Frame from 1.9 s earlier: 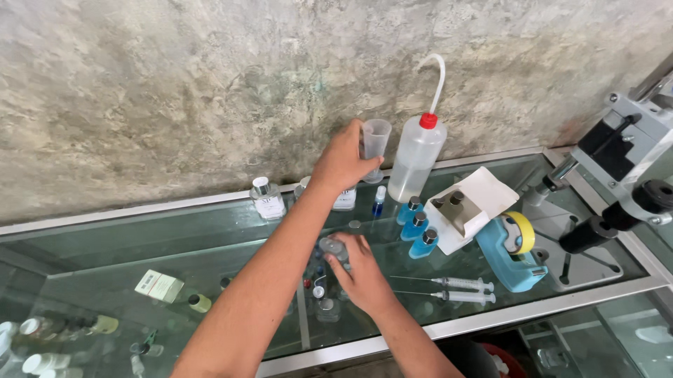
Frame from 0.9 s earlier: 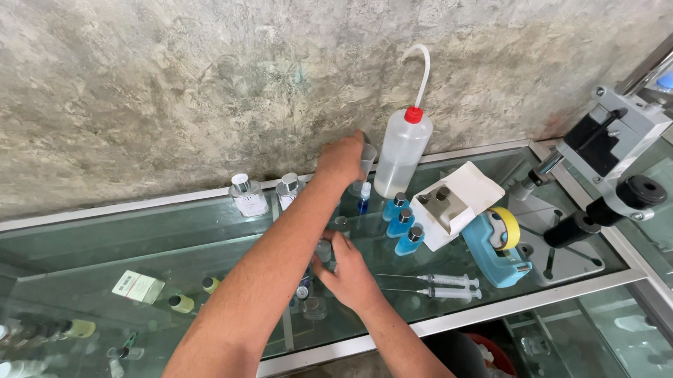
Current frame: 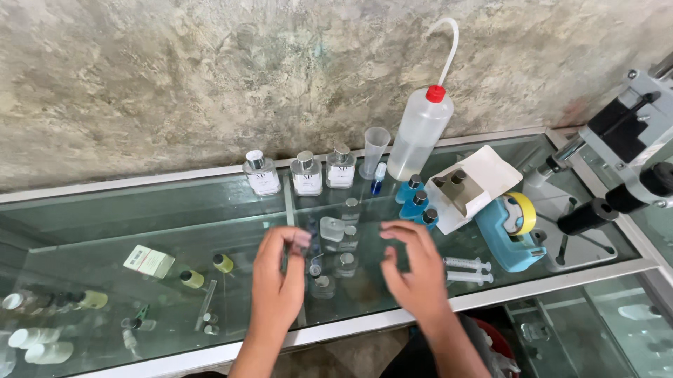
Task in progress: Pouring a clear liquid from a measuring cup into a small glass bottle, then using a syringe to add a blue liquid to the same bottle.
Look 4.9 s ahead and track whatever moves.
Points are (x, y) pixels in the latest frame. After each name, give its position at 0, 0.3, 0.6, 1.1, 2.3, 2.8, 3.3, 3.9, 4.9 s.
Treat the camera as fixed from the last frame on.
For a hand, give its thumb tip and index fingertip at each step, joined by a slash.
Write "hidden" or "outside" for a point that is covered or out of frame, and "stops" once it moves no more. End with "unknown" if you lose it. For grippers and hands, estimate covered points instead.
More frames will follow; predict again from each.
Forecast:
spray pump head with dip tube: (314, 270) (314, 271) (301, 270) (266, 269) stops
plastic syringe with needle: (465, 264) (458, 262) (459, 263) (467, 255) (352, 272) (363, 267) (359, 277) (358, 277) (378, 279)
left hand: (292, 255)/(310, 241) (327, 289)/(315, 267) (309, 281)/(304, 268) (266, 291)/(245, 270) (357, 249)/(365, 278) (369, 256)/(380, 284) (366, 274)/(377, 301) (367, 274)/(376, 305) (379, 292)/(393, 282)
right hand: (391, 250)/(382, 232) (471, 270)/(458, 255) (468, 266)/(457, 254) (471, 262)/(466, 248) (367, 312)/(354, 332) (373, 303)/(357, 309) (376, 314)/(365, 326) (372, 327)/(354, 328) (422, 290)/(399, 268)

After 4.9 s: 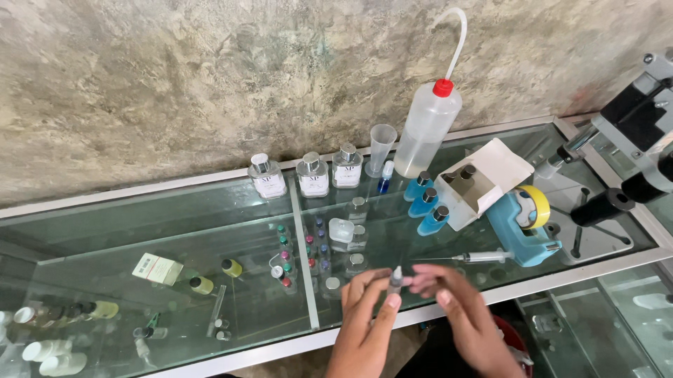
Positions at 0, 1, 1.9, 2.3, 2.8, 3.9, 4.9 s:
plastic syringe with needle: (395, 283) (443, 274) (445, 281) (445, 281) (445, 281) (435, 265) (574, 234)
small dark blue dye bottle: (384, 185) hidden (410, 335) (384, 321) (393, 266) (389, 223) (392, 219)
small white bottle cap: (388, 169) hidden (408, 312) (371, 294) hidden (378, 185) (372, 203)
left hand: (395, 295)/(408, 283) (389, 175)/(384, 157) (406, 330)/(431, 306) (387, 302)/(380, 279) (400, 223)/(372, 243) (380, 194)/(375, 188) (401, 237)/(384, 213)
right hand: (438, 290)/(413, 268) (439, 285)/(434, 261) (408, 341)/(409, 348) (388, 313)/(369, 318) (383, 268)/(391, 263) (437, 277)/(436, 252) (586, 225)/(581, 226)

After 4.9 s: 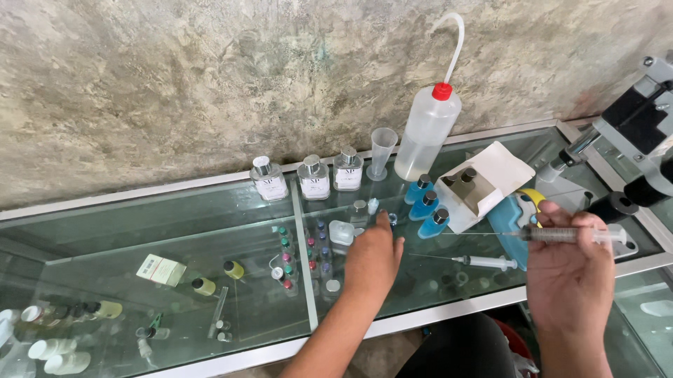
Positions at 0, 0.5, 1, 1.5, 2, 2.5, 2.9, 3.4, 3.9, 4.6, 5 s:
plastic syringe with needle: (568, 234) (521, 230) (403, 211) (383, 212) (367, 224) (377, 165) (345, 163) (327, 172) (376, 183) (357, 221) (377, 179)
small dark blue dye bottle: (391, 220) (399, 281) (359, 280) (353, 278) (353, 277) (348, 276) stops
left hand: (400, 239)/(383, 215) (405, 285)/(401, 277) (364, 287)/(364, 275) (359, 282)/(359, 271) (358, 282)/(358, 271) stops
right hand: (583, 226)/(578, 227) (577, 210)/(544, 219) (441, 191)/(426, 198) (419, 194)/(405, 202) (396, 200)/(388, 210) (428, 141)/(399, 151) (388, 142)/(370, 151) (364, 152)/(353, 155) (416, 170)/(406, 171) (389, 199)/(378, 207) (431, 160)/(402, 160)

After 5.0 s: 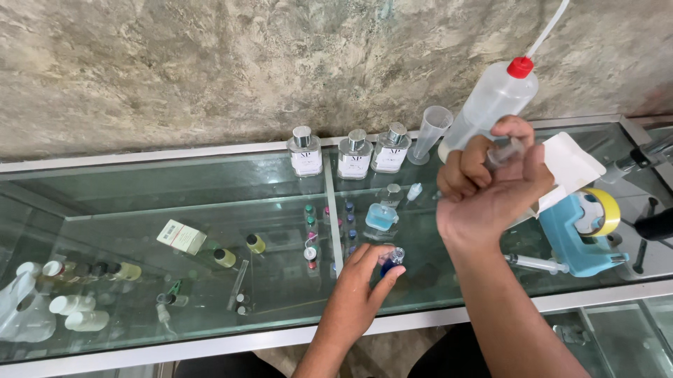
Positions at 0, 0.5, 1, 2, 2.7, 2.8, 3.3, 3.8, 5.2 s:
plastic syringe with needle: (494, 158) (439, 144) (425, 151) (527, 191) (445, 223) (443, 222) (485, 153) (440, 148) (408, 278)
left hand: (402, 268)/(398, 256) (400, 267)/(397, 256) (399, 267)/(397, 255) (403, 270)/(401, 255) (404, 274)/(403, 255) (404, 273)/(402, 254) (399, 268)/(396, 256) (399, 269)/(395, 253) (387, 260)/(386, 245)
right hand: (534, 143)/(494, 140) (458, 127)/(438, 132) (434, 135)/(421, 136) (541, 183)/(534, 180) (460, 202)/(445, 208) (459, 200)/(442, 209) (511, 143)/(488, 134) (459, 128)/(438, 131) (422, 273)/(405, 263)

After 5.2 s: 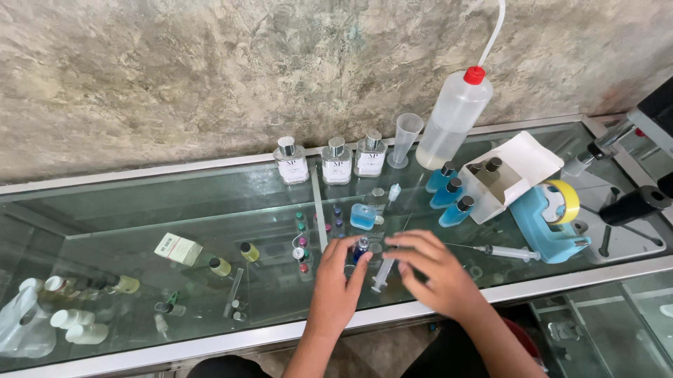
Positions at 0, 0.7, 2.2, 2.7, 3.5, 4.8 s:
plastic syringe with needle: (384, 270) (384, 270) (384, 270) (384, 270) (385, 275) (418, 136)
small dark blue dye bottle: (361, 250) (366, 254) (370, 257) (389, 181) (387, 189) (387, 194)
small white bottle cap: (394, 192) (401, 201) (419, 216) (407, 192) (401, 201) (401, 201)
left hand: (367, 252)/(367, 240) (372, 260)/(375, 238) (377, 262)/(376, 245) (392, 186)/(391, 177) (392, 192)/(384, 175) (383, 240)/(345, 200)
right hand: (401, 264)/(384, 256) (407, 206)/(407, 195) (418, 220)/(441, 204) (408, 200)/(408, 184) (409, 271)/(375, 264) (441, 116)/(425, 116)

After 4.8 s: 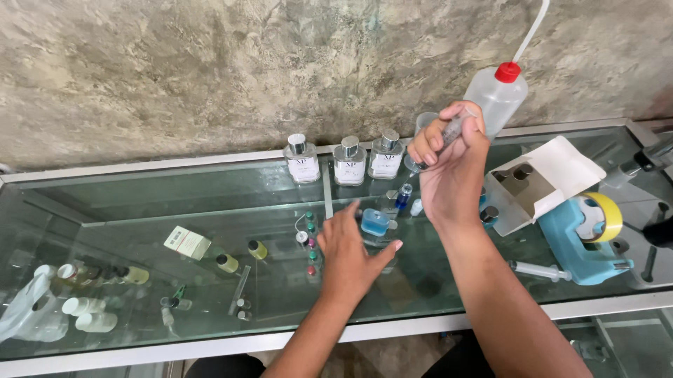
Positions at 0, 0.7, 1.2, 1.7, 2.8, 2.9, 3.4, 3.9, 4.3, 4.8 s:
plastic syringe with needle: (442, 140) (380, 161) (393, 154) (397, 160) (401, 154) (398, 155) (401, 156) (403, 156) (409, 159) (399, 152)
left hand: (396, 247)/(356, 202) (391, 236)/(376, 229) (399, 238)/(384, 224) (386, 232)/(386, 224) (386, 236)/(386, 228) stops
right hand: (469, 117)/(450, 116) (386, 132)/(373, 131) (400, 123)/(385, 122) (411, 126)/(400, 134) (419, 125)/(387, 109) (412, 127)/(388, 121) (421, 122)/(404, 124) (428, 118)/(399, 108) (431, 120)/(411, 110) (409, 118)/(392, 112)

